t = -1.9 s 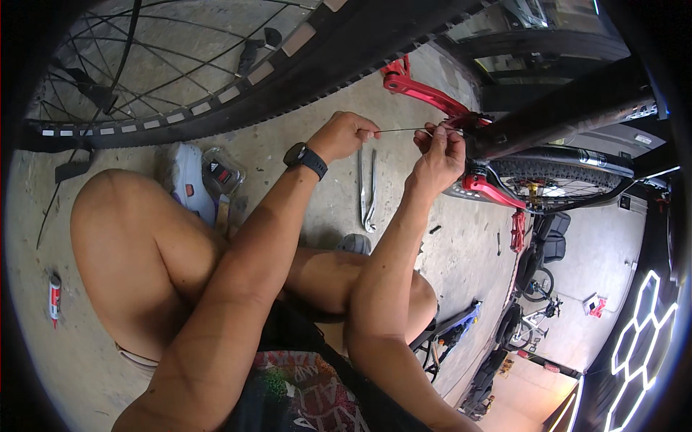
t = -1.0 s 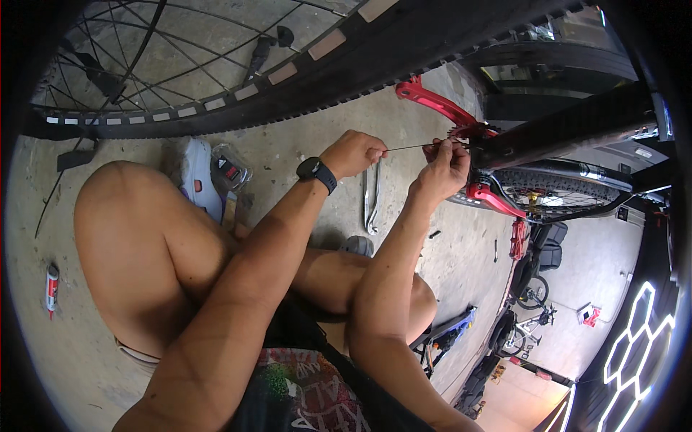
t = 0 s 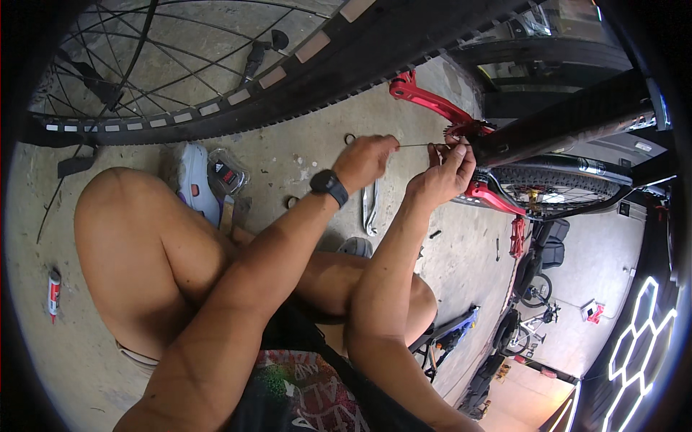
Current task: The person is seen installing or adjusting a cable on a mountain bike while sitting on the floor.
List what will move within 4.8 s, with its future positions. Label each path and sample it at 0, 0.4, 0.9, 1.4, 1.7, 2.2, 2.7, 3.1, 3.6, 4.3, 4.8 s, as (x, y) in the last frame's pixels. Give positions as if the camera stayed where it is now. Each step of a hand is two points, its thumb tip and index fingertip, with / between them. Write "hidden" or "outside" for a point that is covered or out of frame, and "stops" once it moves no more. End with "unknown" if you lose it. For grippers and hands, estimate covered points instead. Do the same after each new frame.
thin steel inner cable: (413, 145) (427, 176) (411, 162) (432, 157) (428, 160) (431, 149) (429, 158) (441, 158) (438, 153) (417, 144) (403, 130)
thin black cable sleeve: (443, 145) (450, 152) (438, 153) (448, 150) (446, 150) (451, 147) (446, 148) (455, 151) (453, 149) (458, 147) (447, 143)
left hand: (387, 152)/(396, 148) (419, 181)/(423, 180) (408, 164)/(408, 164) (400, 199)/(428, 158) (399, 184)/(428, 158) (396, 142)/(418, 144) (416, 173)/(427, 164) (430, 168)/(429, 167) (440, 162)/(437, 173) (393, 147)/(391, 156) (373, 132)/(368, 132)
right hand: (461, 150)/(461, 141) (459, 160)/(460, 141) (454, 151)/(448, 145) (462, 153)/(460, 146) (462, 151)/(460, 147) (459, 151)/(458, 146) (460, 158)/(459, 153) (462, 156)/(459, 153) (460, 156)/(454, 152) (459, 152)/(457, 150) (436, 146)/(433, 142)

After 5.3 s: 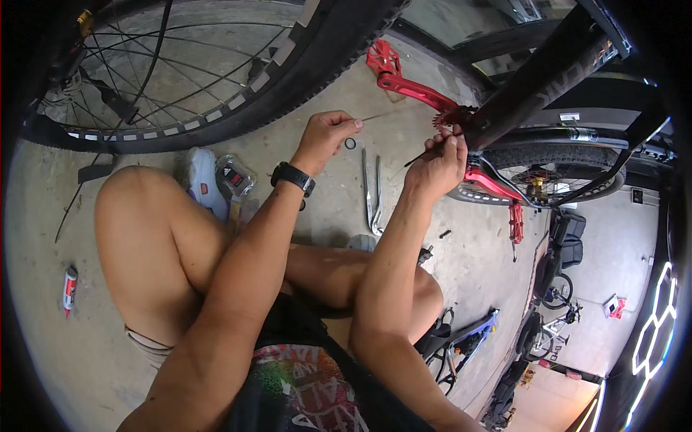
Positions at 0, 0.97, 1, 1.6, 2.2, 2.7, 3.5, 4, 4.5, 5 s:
thin steel inner cable: (376, 117) (403, 127) (410, 127) (395, 137) (388, 132) (383, 128) (374, 130) (379, 133) (377, 136) (378, 149)
thin black cable sleeve: (423, 154) (445, 141) (449, 142) (446, 141) (444, 130) (433, 130) (439, 125) stops
left hand: (361, 129)/(361, 133) (418, 156)/(416, 154) (419, 156)/(410, 150) (368, 129)/(363, 135) (349, 129)/(352, 134) (352, 134)/(354, 141) (343, 137)/(345, 140) (340, 147)/(342, 147) (336, 149)/(338, 148) (350, 160)/(352, 165)
right hand: (456, 137)/(455, 128) (432, 151)/(424, 147) (438, 149)/(430, 145) (450, 145)/(439, 143) (445, 132)/(436, 134) (430, 133)/(424, 139) (439, 131)/(437, 128) stops

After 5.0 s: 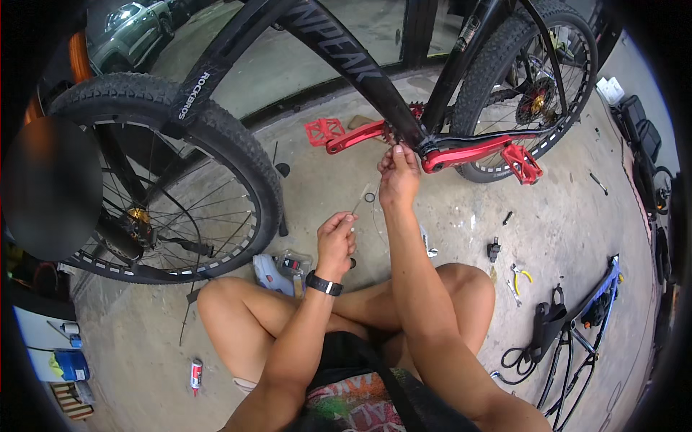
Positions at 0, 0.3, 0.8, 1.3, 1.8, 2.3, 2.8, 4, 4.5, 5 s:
thin steel inner cable: (362, 194) (361, 184) (350, 200) (377, 204) (393, 167) (393, 157) (418, 138) (411, 171) (401, 154) (416, 167)
thin black cable sleeve: (395, 140) (395, 142) (404, 153) (412, 153) (387, 158) (410, 166) (407, 145) (404, 153) (401, 146) (411, 155)
left hand: (349, 214)/(354, 216) (345, 214)/(350, 215) (341, 215)/(346, 217) (371, 208)/(378, 211) (391, 197)/(386, 183) (388, 183)/(387, 170) (406, 152)/(413, 144) (408, 173)/(412, 171) (399, 161)/(404, 156) (407, 177)/(414, 177)
right hand: (397, 145)/(393, 143) (398, 149)/(394, 145) (407, 172)/(405, 174) (405, 177)/(402, 178) (378, 177)/(378, 170) (419, 157)/(421, 148) (408, 143)/(409, 137) (408, 150)/(404, 149) (405, 144)/(400, 137) (405, 155)/(403, 157)

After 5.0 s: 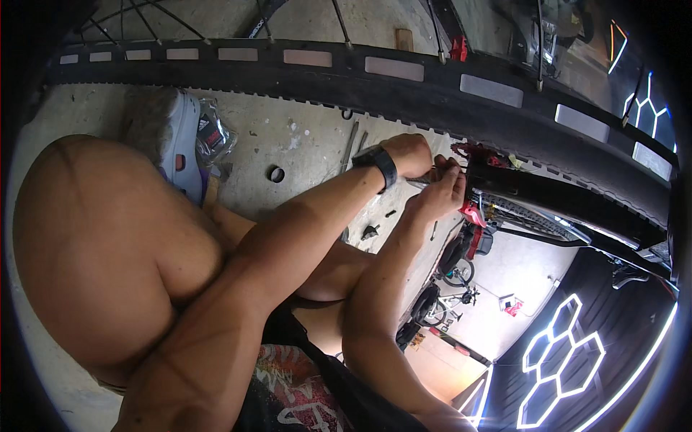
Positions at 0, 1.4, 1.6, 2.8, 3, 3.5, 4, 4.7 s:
thin steel inner cable: (437, 167) (441, 157) (440, 168) (443, 165) (447, 166) (445, 168) (445, 162) (445, 154)
left hand: (415, 155)/(414, 157) (433, 151)/(432, 152) (430, 174)/(438, 176) (438, 167)/(440, 174) (441, 167)/(447, 173) (441, 168)/(441, 168) (448, 171)/(445, 168) (442, 158)/(442, 158)
right hand: (451, 159)/(443, 152) (471, 168)/(469, 159) (476, 173)/(474, 164) (474, 169)/(471, 159) (476, 169)/(474, 161) (468, 170)/(465, 163) (466, 168)/(465, 161) (459, 167)/(458, 159)

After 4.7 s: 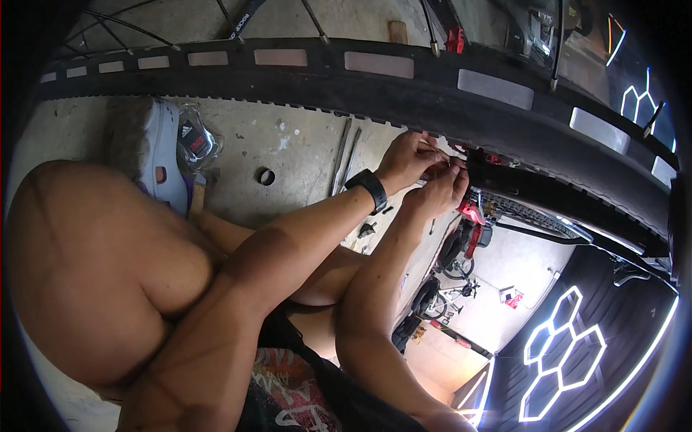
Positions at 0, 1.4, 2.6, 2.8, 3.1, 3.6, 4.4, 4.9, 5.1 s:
thin steel inner cable: (441, 152) (447, 163) (442, 161) (390, 127) (421, 142) (424, 127) (421, 120) (425, 118) (415, 112)
thin black cable sleeve: (456, 160) (457, 165) (446, 148) (447, 155) (440, 153) stops
left hand: (438, 156)/(438, 156) (434, 152)/(434, 157) (372, 112)/(369, 108) (371, 121)/(372, 123) (358, 151)/(356, 140) (221, 221)/(216, 198) (219, 168)/(205, 153) (218, 181)/(199, 167) (218, 178)/(198, 165)
right hand: (455, 166)/(454, 157) (456, 167)/(455, 162) (420, 141)/(410, 135) (425, 140)/(414, 135) (398, 131)/(385, 127) (407, 132)/(402, 115) (419, 124)/(411, 126) (424, 125)/(419, 123) (413, 123)/(405, 117)

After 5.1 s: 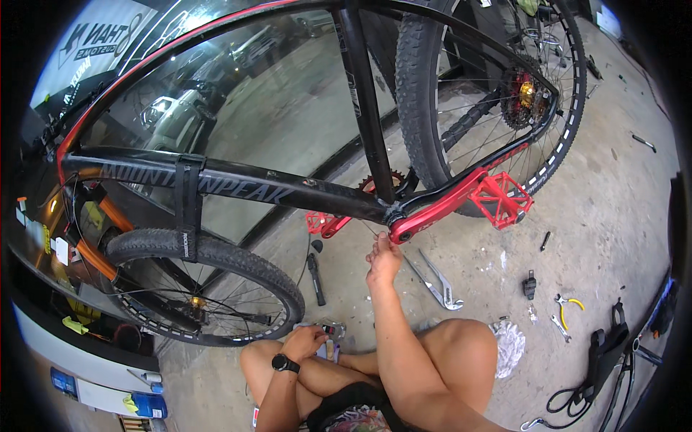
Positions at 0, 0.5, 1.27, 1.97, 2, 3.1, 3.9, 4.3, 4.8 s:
thin steel inner cable: (372, 230) (383, 224) (390, 230) (385, 253) (383, 254) (358, 278) (368, 278) (362, 272) (362, 267)
left hand: (327, 337)/(322, 336) (329, 335)/(325, 331) (325, 348)/(322, 341) (325, 354)/(321, 346) (325, 353)/(321, 346) (328, 350)/(325, 342) (329, 349)/(326, 339) (334, 346)/(331, 337) (314, 342)/(313, 336)
right hand: (382, 231)/(377, 236) (391, 232)/(386, 233) (394, 256)/(392, 255) (384, 271)/(379, 272) (380, 276)/(375, 277) (354, 293)/(348, 291) (393, 262)/(392, 259) (380, 275)/(383, 268) (374, 291)/(373, 272)

